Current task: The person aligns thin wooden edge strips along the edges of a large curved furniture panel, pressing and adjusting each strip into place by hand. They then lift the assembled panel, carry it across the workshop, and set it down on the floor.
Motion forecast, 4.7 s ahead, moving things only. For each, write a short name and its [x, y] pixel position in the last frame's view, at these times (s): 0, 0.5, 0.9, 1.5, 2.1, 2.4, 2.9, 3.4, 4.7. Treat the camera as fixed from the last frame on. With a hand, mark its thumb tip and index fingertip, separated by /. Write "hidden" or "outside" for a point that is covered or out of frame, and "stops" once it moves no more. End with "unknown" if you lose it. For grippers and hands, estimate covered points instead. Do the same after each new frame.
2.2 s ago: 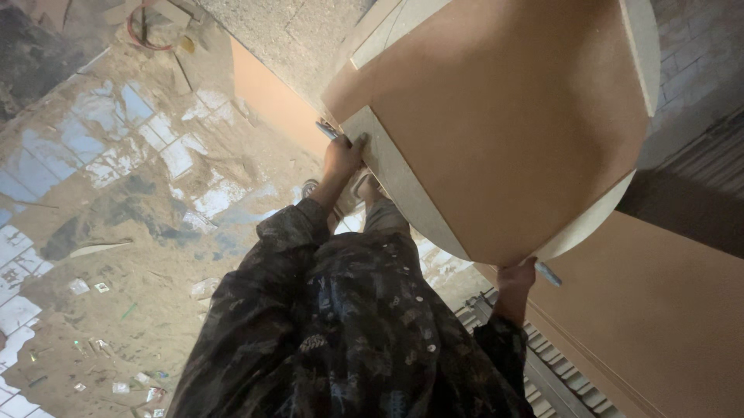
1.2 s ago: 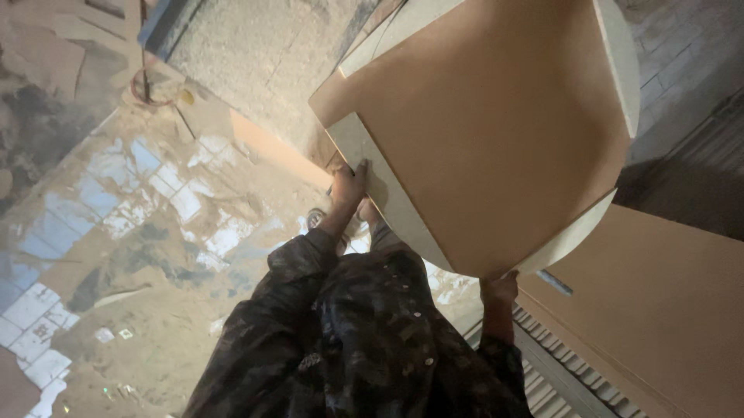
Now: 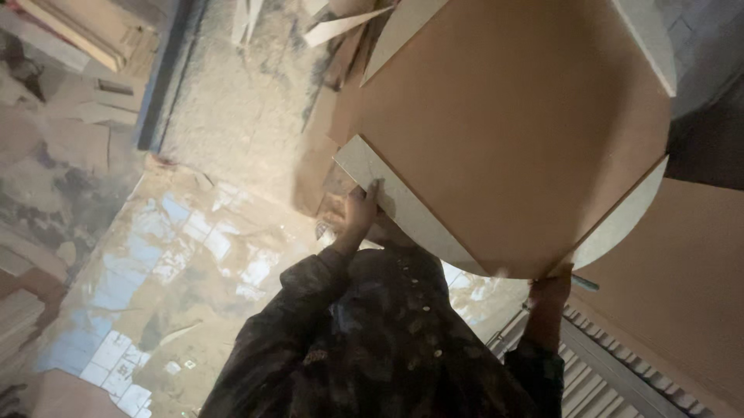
round brown wooden panel with pale edge strips: [511, 122] [480, 140] [474, 144] [476, 143] [483, 143] [481, 146] [479, 148] [476, 144] [506, 96]
left hand: [377, 178]/[375, 182] [364, 201]/[365, 218] [358, 185]/[359, 200] [352, 183]/[352, 192] [352, 175]/[353, 183] [349, 171]/[353, 180] [344, 164]/[344, 181] [339, 141]/[343, 158] [378, 89]/[370, 96]
right hand: [576, 258]/[557, 246] [553, 264]/[536, 261] [545, 269]/[526, 264] [543, 276]/[527, 271] [543, 273]/[530, 268] [531, 276]/[519, 266] [517, 283]/[501, 273] [494, 275]/[482, 260] [490, 232]/[469, 227]

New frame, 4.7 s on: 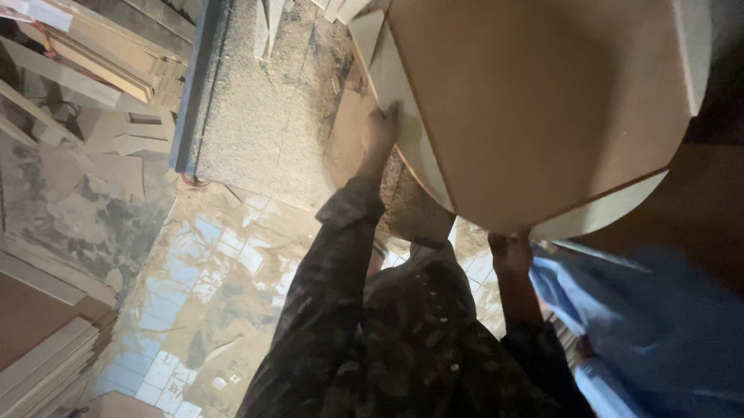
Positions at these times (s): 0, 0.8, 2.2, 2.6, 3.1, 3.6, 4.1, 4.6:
round brown wooden panel with pale edge strips: [535, 75] [515, 117] [510, 118] [516, 101] [518, 114] [517, 123] stops
left hand: [401, 86]/[391, 94] [384, 145]/[378, 152] [381, 134]/[375, 148] [386, 111]/[379, 126] [383, 127]/[377, 133] [380, 120]/[374, 132] [379, 151]/[369, 139] [381, 160]/[372, 152]
right hand: [530, 220]/[506, 218] [569, 250]/[551, 242] [503, 264]/[498, 255] [531, 249]/[511, 239] [542, 256]/[526, 250] [491, 278]/[501, 273] [490, 274]/[481, 267] [582, 261]/[572, 257]

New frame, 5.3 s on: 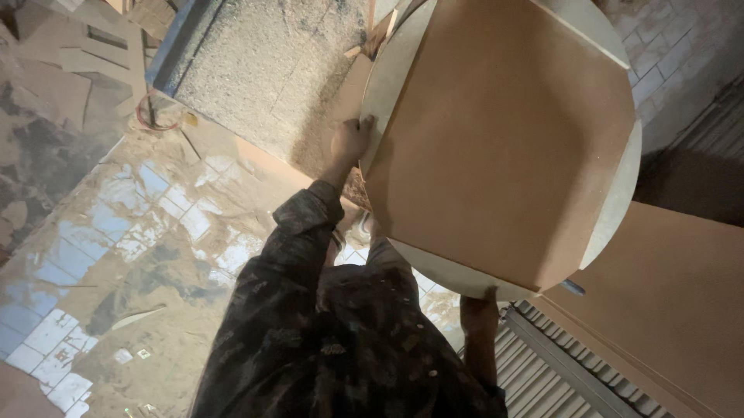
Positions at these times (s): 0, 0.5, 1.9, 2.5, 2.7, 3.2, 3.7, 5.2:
round brown wooden panel with pale edge strips: [500, 142] [499, 137] [505, 139] [502, 141] [500, 146] [493, 143] [500, 132] [426, 405]
left hand: [373, 114]/[367, 130] [379, 102]/[366, 114] [374, 114]/[370, 110] [374, 87]/[365, 100] [373, 82]/[362, 97] [378, 74]/[361, 88] [387, 63]/[370, 79] [435, 322]/[430, 318]
right hand: [497, 283]/[486, 272] [495, 276]/[481, 265] [457, 277]/[456, 271] [433, 280]/[434, 268] [438, 277]/[426, 269] [441, 272]/[425, 266] [441, 265]/[421, 263] outside

